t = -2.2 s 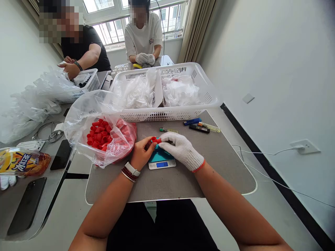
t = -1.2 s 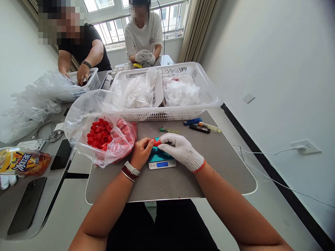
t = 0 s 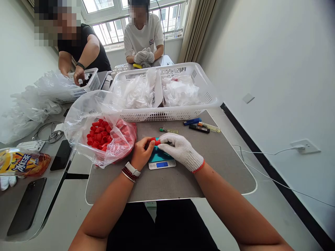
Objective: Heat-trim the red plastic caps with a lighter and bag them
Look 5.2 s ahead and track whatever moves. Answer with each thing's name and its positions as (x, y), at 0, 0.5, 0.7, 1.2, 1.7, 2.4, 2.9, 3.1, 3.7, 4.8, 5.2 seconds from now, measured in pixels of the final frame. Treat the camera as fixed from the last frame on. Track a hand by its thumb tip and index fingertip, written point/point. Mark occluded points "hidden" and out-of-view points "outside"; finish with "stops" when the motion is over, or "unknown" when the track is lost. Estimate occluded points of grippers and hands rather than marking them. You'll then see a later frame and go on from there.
left hand: (156, 140)/(155, 143) (155, 140)/(151, 151) (155, 140)/(153, 149) (155, 140)/(154, 147) (157, 143)/(154, 138) (159, 146)/(158, 145) (160, 146)/(158, 141) (162, 148)/(159, 141) (160, 146)/(156, 141) (154, 141)/(154, 137) (157, 143)/(155, 138)

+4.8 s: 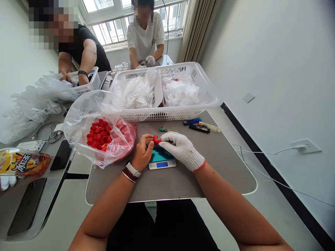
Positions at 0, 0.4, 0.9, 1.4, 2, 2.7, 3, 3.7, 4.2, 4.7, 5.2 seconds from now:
left hand: (153, 141)/(154, 137) (157, 143)/(155, 138) (152, 143)/(156, 148) (153, 139)/(154, 144) (156, 144)/(157, 141) (157, 144)/(160, 136) (157, 143)/(158, 136) (157, 143)/(151, 133) (157, 142)/(157, 137) (158, 144)/(157, 143) (157, 146)/(158, 140)

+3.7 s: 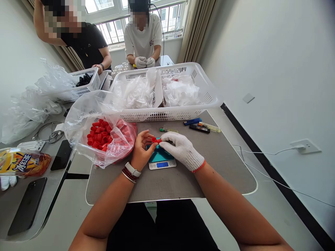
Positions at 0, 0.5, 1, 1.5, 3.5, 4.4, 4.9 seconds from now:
red plastic cap: (156, 140) (156, 140) (159, 140) (157, 142) (146, 136) (179, 149) (221, 211)
small translucent plastic bag: hidden hidden hidden hidden (132, 85) (169, 131) (176, 162)
left hand: (158, 143)/(151, 133) (157, 142)/(157, 137) (159, 144)/(158, 143) (157, 146)/(158, 140) (147, 139)/(146, 135) (170, 154)/(181, 145) (210, 213)/(221, 210)
right hand: (161, 142)/(161, 144) (160, 142)/(161, 144) (162, 141)/(162, 144) (160, 143)/(160, 146) (133, 59)/(139, 64) (204, 97)/(177, 92) (255, 129)/(224, 121)

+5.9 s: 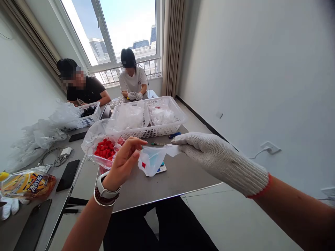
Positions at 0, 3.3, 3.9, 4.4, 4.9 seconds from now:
right hand: (179, 145)/(170, 143) (114, 146)/(114, 147) (109, 145)/(109, 146) (150, 159)/(146, 157) (157, 145)/(154, 143)

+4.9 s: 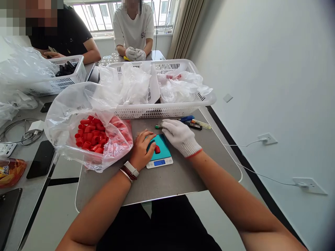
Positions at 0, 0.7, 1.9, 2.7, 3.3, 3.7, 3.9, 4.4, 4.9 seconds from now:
red plastic cap: (157, 149) (157, 144) (156, 139) (154, 137) (154, 137) (155, 138) (153, 137) stops
green-tipped clear lighter: (159, 127) (167, 124) (170, 135) (164, 138) stops
left hand: (154, 142)/(157, 135) (158, 142)/(158, 140) (155, 140)/(155, 137) (154, 139)/(153, 137) stops
right hand: (164, 131)/(160, 127) (166, 127)/(168, 126) (167, 126)/(165, 137) (165, 132)/(164, 142) stops

